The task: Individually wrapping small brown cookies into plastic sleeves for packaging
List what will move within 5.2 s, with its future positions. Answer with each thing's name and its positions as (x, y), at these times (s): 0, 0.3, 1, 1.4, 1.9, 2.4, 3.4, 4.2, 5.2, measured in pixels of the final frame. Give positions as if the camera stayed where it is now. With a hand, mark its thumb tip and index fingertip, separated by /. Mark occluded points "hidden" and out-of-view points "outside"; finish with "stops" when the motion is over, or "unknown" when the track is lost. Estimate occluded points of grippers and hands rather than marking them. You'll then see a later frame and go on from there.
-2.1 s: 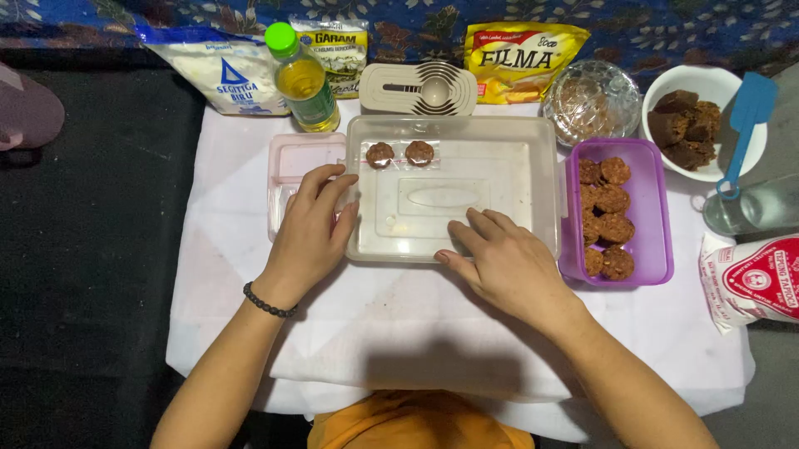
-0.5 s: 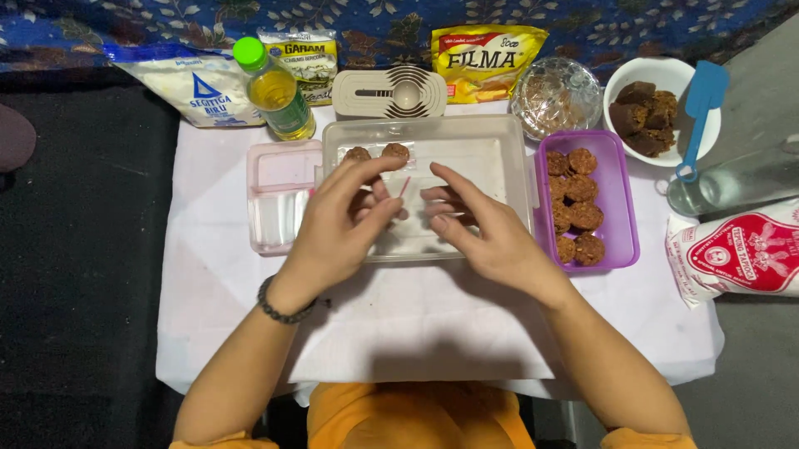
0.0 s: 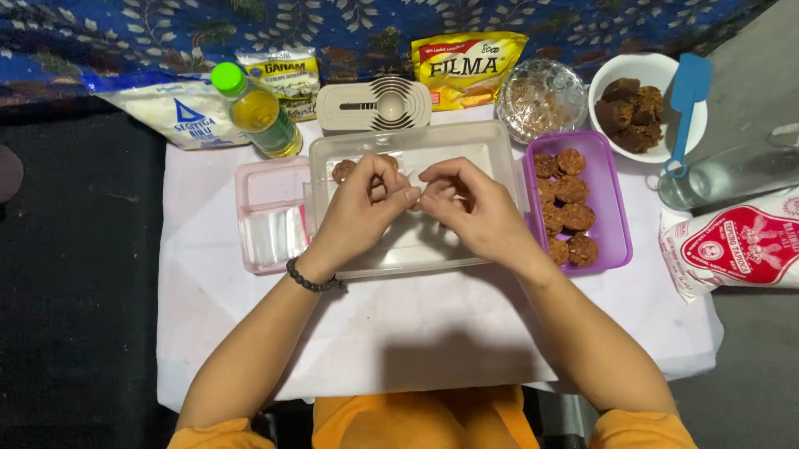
small clear plastic zip bag with red strip: (415, 197) (417, 194) (389, 204) (393, 208) (397, 210) (397, 216) (398, 218) (402, 218) (409, 212)
left hand: (414, 190)/(391, 185) (409, 197)/(399, 164) (395, 196)/(385, 198) (392, 210)/(390, 213) (402, 216)/(394, 222) (402, 209)/(395, 219) (397, 214)/(388, 225) (400, 222)/(382, 231) (398, 233)/(413, 184)
right hand: (423, 203)/(427, 175) (439, 177)/(435, 169) (426, 186)/(429, 172) (393, 223)/(405, 196) (402, 234)/(405, 207) (400, 225)/(401, 226) (401, 224)/(408, 223) (407, 223)/(422, 226) (415, 205)/(417, 203)

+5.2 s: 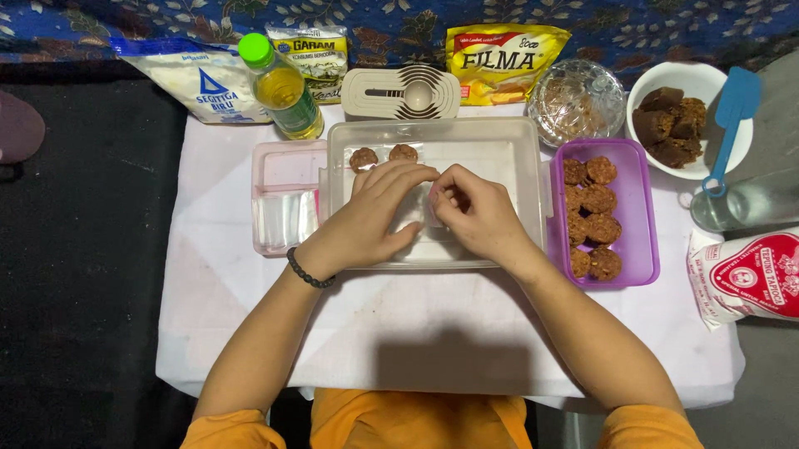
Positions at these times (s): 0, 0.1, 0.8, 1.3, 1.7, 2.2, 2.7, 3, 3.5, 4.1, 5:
small clear plastic zip bag with red strip: (428, 206) (426, 207) (423, 207) (425, 208) (426, 212) (425, 210) (419, 209) (421, 221) (414, 199) (418, 181) (426, 177)
left hand: (416, 226)/(436, 177) (427, 231)/(437, 179) (412, 195)/(419, 191) (415, 198)/(421, 192) (417, 199)/(422, 195) (416, 201)/(423, 196) (414, 196)/(417, 196) (421, 204)/(419, 207) (408, 180)/(409, 179) (414, 196)/(409, 180) (412, 189)/(403, 182)
right hand: (435, 200)/(437, 197) (432, 203)/(436, 201) (429, 205)/(433, 201) (427, 204)/(432, 201) (429, 203)/(433, 203) (429, 202)/(435, 205) (425, 216)/(423, 206) (426, 234)/(427, 222) (435, 202)/(431, 194) (437, 189)/(436, 185) (445, 177)/(447, 183)

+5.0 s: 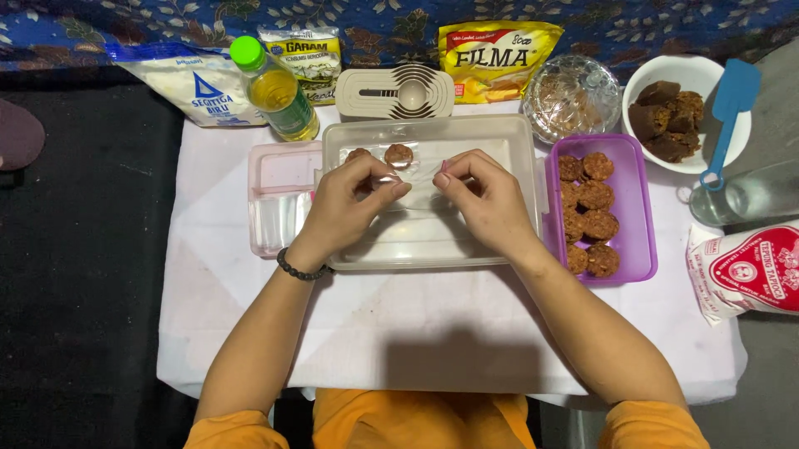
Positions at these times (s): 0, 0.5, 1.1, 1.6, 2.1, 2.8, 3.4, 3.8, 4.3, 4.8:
left hand: (405, 188)/(396, 181) (400, 178)/(398, 163) (400, 182)/(396, 175) (398, 181)/(390, 178) (396, 178)/(396, 167) (391, 170)/(390, 170) (390, 169)/(390, 168) (386, 165)/(388, 167) (401, 184)/(397, 173) (396, 181)/(393, 160)
right hand: (439, 176)/(441, 181) (449, 168)/(449, 174) (448, 164)/(448, 172) (448, 164)/(445, 169) (449, 163)/(444, 166) (450, 166)/(445, 171) (452, 166)/(447, 173) (453, 165)/(448, 172) (457, 161)/(448, 168) (459, 160)/(450, 166)

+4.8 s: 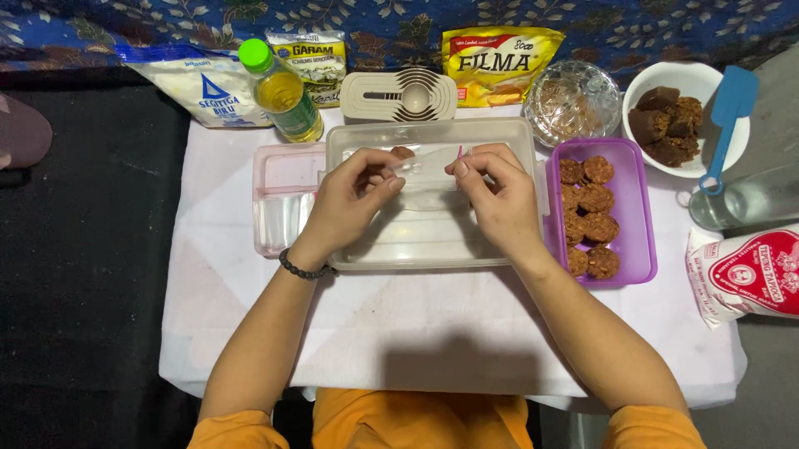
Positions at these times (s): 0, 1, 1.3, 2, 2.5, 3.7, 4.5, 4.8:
small clear plastic zip bag with red strip: (428, 166) (476, 219) (471, 214) (468, 211) (460, 210) (462, 211) (449, 193) (445, 191)
small round brown cookie: (595, 198) (595, 198) (595, 198) (595, 198) hidden (601, 194) (464, 189) (456, 188)
left hand: (400, 182)/(396, 162) (473, 244)/(499, 182) (470, 235)/(486, 192) (479, 230)/(482, 196) (469, 232)/(471, 198) (466, 233)/(468, 201) (469, 217)/(457, 180) (467, 204)/(455, 177)
right hand: (462, 162)/(452, 168) (480, 238)/(480, 206) (481, 241)/(482, 210) (529, 222)/(523, 196) (585, 197)/(587, 174) (597, 208)/(607, 179) (471, 194)/(477, 178) (463, 201)/(450, 174)

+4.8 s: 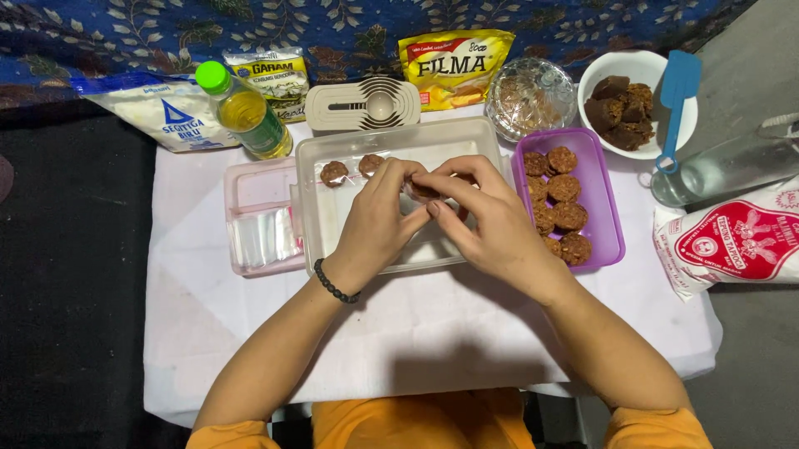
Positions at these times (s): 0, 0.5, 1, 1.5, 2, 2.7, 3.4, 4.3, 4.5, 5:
small clear plastic zip bag with red strip: (416, 193) (415, 188) (398, 151) (391, 148) (386, 147) (428, 150) (385, 132) (395, 137) (397, 140) (405, 144)
small round brown cookie: (424, 190) (410, 182) (398, 176) (395, 169) (397, 168) (423, 174) (390, 159) (398, 164) (401, 165) (410, 169)
left hand: (439, 204)/(424, 179) (438, 205)/(423, 171) (393, 161)/(392, 150) (385, 155)/(381, 148) (381, 154)/(379, 152) (409, 188)/(408, 189) (384, 165)/(382, 159) (392, 170)/(387, 158) (393, 172)/(391, 159) (392, 170)/(394, 166)
right hand: (433, 201)/(417, 176) (433, 187)/(427, 188) (420, 164)/(426, 124) (419, 166)/(416, 167) (424, 163)/(421, 167) (438, 149)/(435, 145) (415, 176)/(414, 177) (424, 171)/(423, 175) (431, 164)/(427, 159) (438, 159)/(433, 158)

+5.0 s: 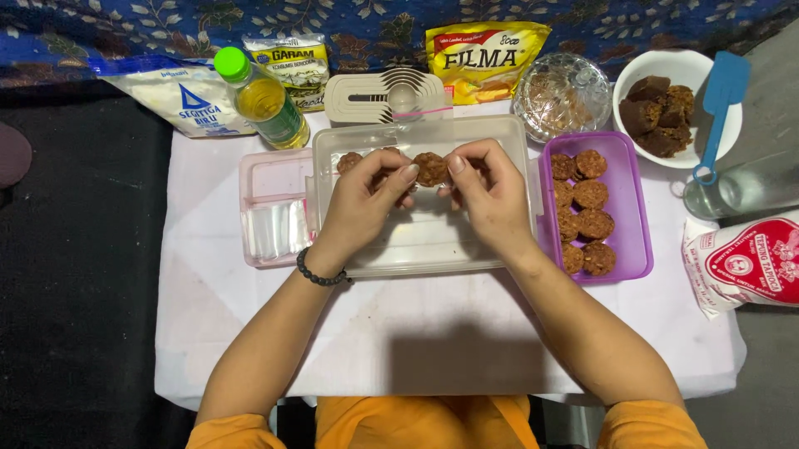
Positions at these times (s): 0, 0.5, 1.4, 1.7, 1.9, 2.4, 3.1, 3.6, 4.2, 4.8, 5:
small clear plastic zip bag with red strip: (426, 142) (422, 141) (420, 140) (417, 136) (417, 136) (415, 134) (429, 147) (432, 162) (426, 173) stops
small round brown cookie: (429, 170) (427, 166) (426, 166) (422, 162) (422, 162) (420, 161) (426, 176) (426, 186) (426, 193) stops
left hand: (411, 170)/(413, 165) (407, 168)/(403, 158) (416, 178)/(415, 165) (413, 175)/(410, 162) (415, 173)/(413, 162) (410, 171)/(409, 163) (426, 180)/(423, 159) (420, 176)/(418, 163) (418, 181)/(412, 169) stops
right hand: (460, 160)/(453, 158) (446, 169)/(448, 150) (446, 168)/(440, 151) (438, 173)/(437, 145) (439, 174)/(438, 144) (436, 177)/(442, 135) (439, 171)/(441, 153) (433, 176)/(433, 163) (431, 177)/(430, 172) stops

